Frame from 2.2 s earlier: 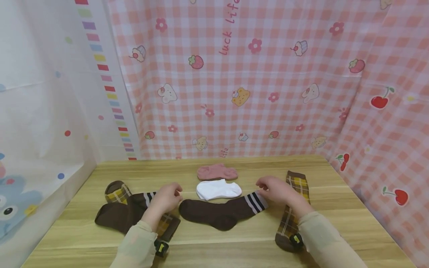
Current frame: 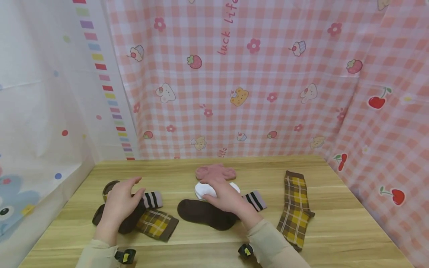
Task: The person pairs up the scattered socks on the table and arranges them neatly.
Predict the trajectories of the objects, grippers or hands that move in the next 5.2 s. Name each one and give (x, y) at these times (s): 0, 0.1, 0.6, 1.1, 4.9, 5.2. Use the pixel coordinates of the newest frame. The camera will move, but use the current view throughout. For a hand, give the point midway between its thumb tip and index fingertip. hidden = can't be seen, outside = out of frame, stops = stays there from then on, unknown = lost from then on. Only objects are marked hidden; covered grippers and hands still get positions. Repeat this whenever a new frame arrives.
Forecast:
left hand: (145, 181) (142, 181) (128, 184) (119, 189) unknown
right hand: (201, 187) (199, 188) (191, 190) (182, 191) (164, 196) (164, 195)

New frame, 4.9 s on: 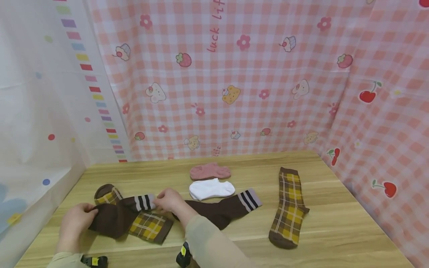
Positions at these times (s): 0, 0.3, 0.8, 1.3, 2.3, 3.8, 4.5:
dark brown sock with striped cuff: (121, 214) (120, 213) (121, 213) (123, 212) (126, 211) (144, 200) (147, 191)
right hand: (157, 198) (157, 197) (154, 199) (151, 200) (156, 190) (181, 170) (195, 166)

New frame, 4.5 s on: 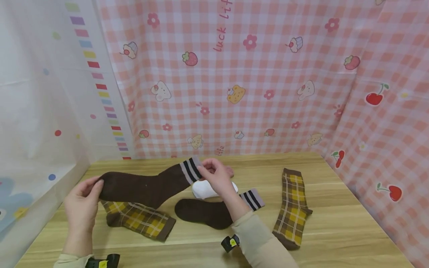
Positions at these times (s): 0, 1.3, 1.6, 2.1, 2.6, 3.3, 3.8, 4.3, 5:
dark brown sock with striped cuff: (151, 189) (168, 177) (173, 177) (187, 184) (201, 191) (214, 207) (217, 210) (219, 212) (219, 213)
left hand: (107, 176) (121, 163) (126, 163) (143, 166) (160, 171) (177, 182) (183, 187) (182, 193) (180, 202)
right hand: (199, 165) (220, 159) (224, 159) (233, 162) (244, 169) (250, 180) (254, 184) (254, 187) (255, 192)

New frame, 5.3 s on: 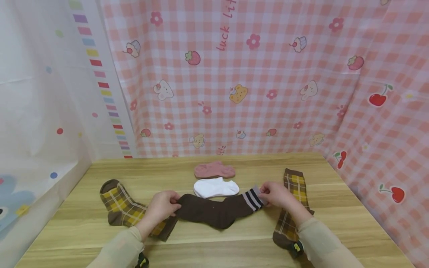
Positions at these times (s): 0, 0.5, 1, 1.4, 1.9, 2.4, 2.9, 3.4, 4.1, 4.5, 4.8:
left hand: (182, 201) (181, 202) (181, 201) (181, 200) (179, 198) (191, 199) (205, 220) (208, 226) (204, 227) (200, 224) (202, 222)
right hand: (257, 194) (257, 194) (256, 195) (257, 195) (258, 195) (254, 193) (246, 200) (243, 203) stops

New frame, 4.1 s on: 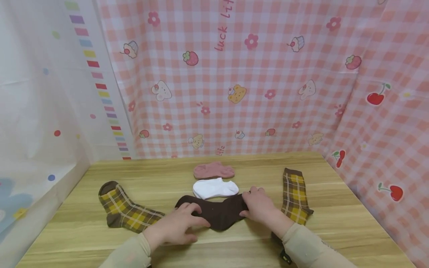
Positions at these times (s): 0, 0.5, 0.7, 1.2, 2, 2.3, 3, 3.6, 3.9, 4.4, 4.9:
left hand: (203, 227) (199, 225) (201, 223) (207, 219) (225, 220) (230, 219) (245, 218) (255, 219) (260, 220) (266, 222) (271, 231)
right hand: (241, 205) (243, 206) (243, 206) (248, 202) (262, 192) (265, 189) (274, 182) (279, 177) (281, 176) (284, 174) (288, 172)

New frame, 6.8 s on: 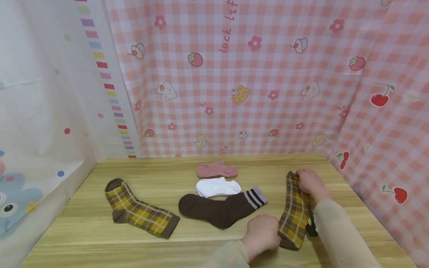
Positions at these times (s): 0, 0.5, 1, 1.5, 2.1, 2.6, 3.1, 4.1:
yellow and brown plaid sock: (296, 209) (293, 206) (290, 200) (283, 188) (271, 184) (259, 183) (250, 185) (232, 218)
left hand: (271, 233) (264, 218) (256, 212) (245, 197) (223, 185) (211, 179) (201, 179) (189, 197)
right hand: (293, 177) (297, 177) (305, 170) (307, 164) (300, 157) (295, 160) (290, 168) (274, 194)

